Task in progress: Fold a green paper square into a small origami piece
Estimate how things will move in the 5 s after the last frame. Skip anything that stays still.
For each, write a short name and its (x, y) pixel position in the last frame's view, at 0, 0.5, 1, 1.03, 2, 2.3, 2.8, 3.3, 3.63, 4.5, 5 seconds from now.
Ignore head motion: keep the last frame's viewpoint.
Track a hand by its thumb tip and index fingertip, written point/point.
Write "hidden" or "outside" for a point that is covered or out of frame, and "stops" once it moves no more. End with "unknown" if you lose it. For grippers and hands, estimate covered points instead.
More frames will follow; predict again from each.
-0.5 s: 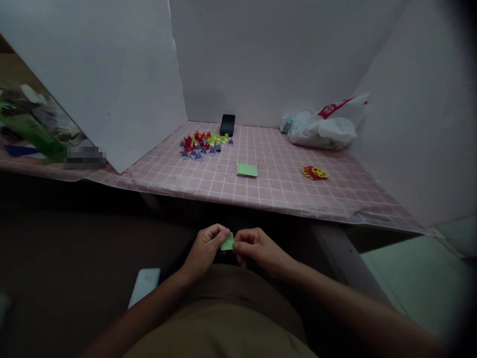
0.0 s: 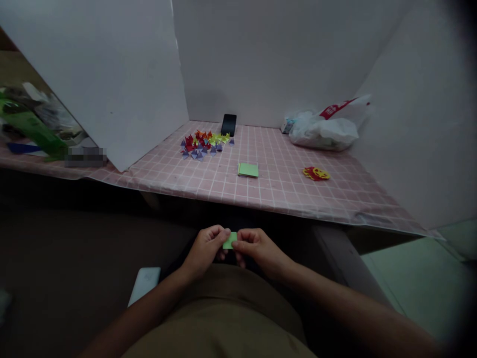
small folded green paper: (230, 241) (232, 237) (230, 243) (230, 243) (230, 231) (231, 233) (234, 247) (230, 238) (235, 239) (234, 235) (233, 235)
left hand: (231, 230)/(227, 244) (233, 234)/(227, 245) (232, 232)/(227, 246) (232, 232)/(227, 246) (230, 234)/(225, 240) (233, 238)/(229, 246) (239, 244)/(232, 253) (230, 237)/(222, 250) (233, 239)/(226, 252) (231, 238)/(226, 234) (229, 236)/(224, 234)
right hand: (231, 243)/(238, 252) (232, 241)/(242, 250) (231, 245)/(240, 252) (231, 244)/(240, 251) (232, 236)/(237, 238) (234, 239)/(240, 247) (234, 238)/(239, 245) (246, 220)/(249, 233) (233, 236)/(239, 249) (236, 234)/(238, 231) (236, 234)/(239, 232)

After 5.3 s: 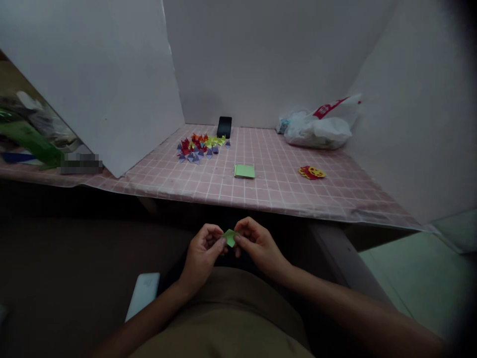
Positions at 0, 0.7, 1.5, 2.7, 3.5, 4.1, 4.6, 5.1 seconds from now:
left hand: (227, 239)/(222, 236) (226, 239)/(222, 234) (226, 242)/(224, 240) (225, 245)/(229, 242) (229, 245)/(228, 244) (229, 246)/(229, 237) (230, 247)/(229, 238) (230, 247)/(228, 241)
right hand: (233, 236)/(237, 235) (234, 233)/(237, 238) (234, 234)/(237, 246) (235, 236)/(238, 247) (234, 236)/(236, 237) stops

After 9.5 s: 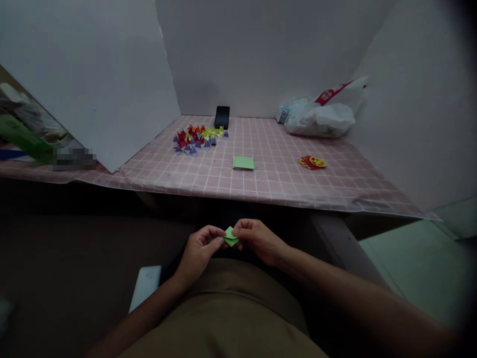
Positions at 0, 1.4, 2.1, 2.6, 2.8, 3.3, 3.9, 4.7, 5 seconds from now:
small folded green paper: (231, 237) (230, 236) (228, 242) (229, 248) (232, 248) (229, 237) (245, 215) (251, 218) (251, 224)
left hand: (225, 239)/(225, 236) (225, 237)/(228, 232) (226, 240)/(223, 247) (229, 242)/(221, 252) (230, 243)/(223, 252) (226, 234)/(223, 245) (246, 214)/(237, 213) (251, 220)/(245, 217) (252, 223)/(246, 225)
right hand: (231, 234)/(236, 237) (232, 236)/(238, 240) (227, 238)/(232, 245) (227, 238)/(232, 247) (229, 234)/(234, 247) (229, 235)/(234, 246) (247, 212)/(248, 221) (254, 220)/(257, 217) (255, 221)/(256, 220)

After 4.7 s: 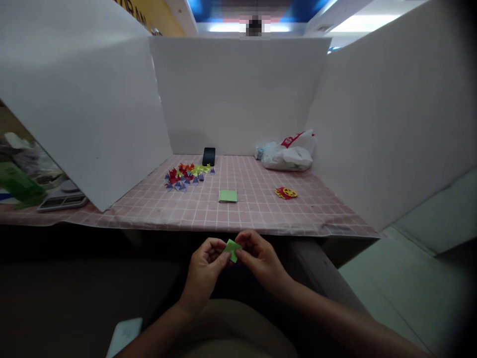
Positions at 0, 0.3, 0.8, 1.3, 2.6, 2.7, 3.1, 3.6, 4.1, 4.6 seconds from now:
small folded green paper: (233, 250) (234, 255) (234, 259) stops
left hand: (233, 252)/(228, 249) (234, 254)/(230, 257) stops
right hand: (235, 252)/(238, 248) (236, 252)/(238, 251) (235, 256)/(237, 255) (236, 255)/(236, 255) (238, 257)/(239, 258) (237, 257)/(238, 258) (236, 258)/(238, 257) (236, 257)/(233, 257) (238, 257)/(233, 261) (237, 255)/(238, 255)

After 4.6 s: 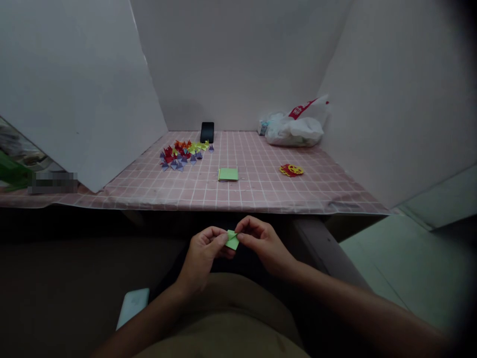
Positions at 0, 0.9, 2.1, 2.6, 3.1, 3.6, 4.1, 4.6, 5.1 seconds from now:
left hand: (230, 234)/(229, 239) (236, 241)/(233, 236) (231, 236)/(234, 243) (233, 237)/(232, 241) (232, 236)/(232, 240) (237, 241)/(233, 239) (230, 234)/(232, 242) (234, 242)/(232, 241) (233, 238)/(232, 242)
right hand: (237, 235)/(238, 235) (235, 237)/(239, 239) (233, 237)/(240, 244) stops

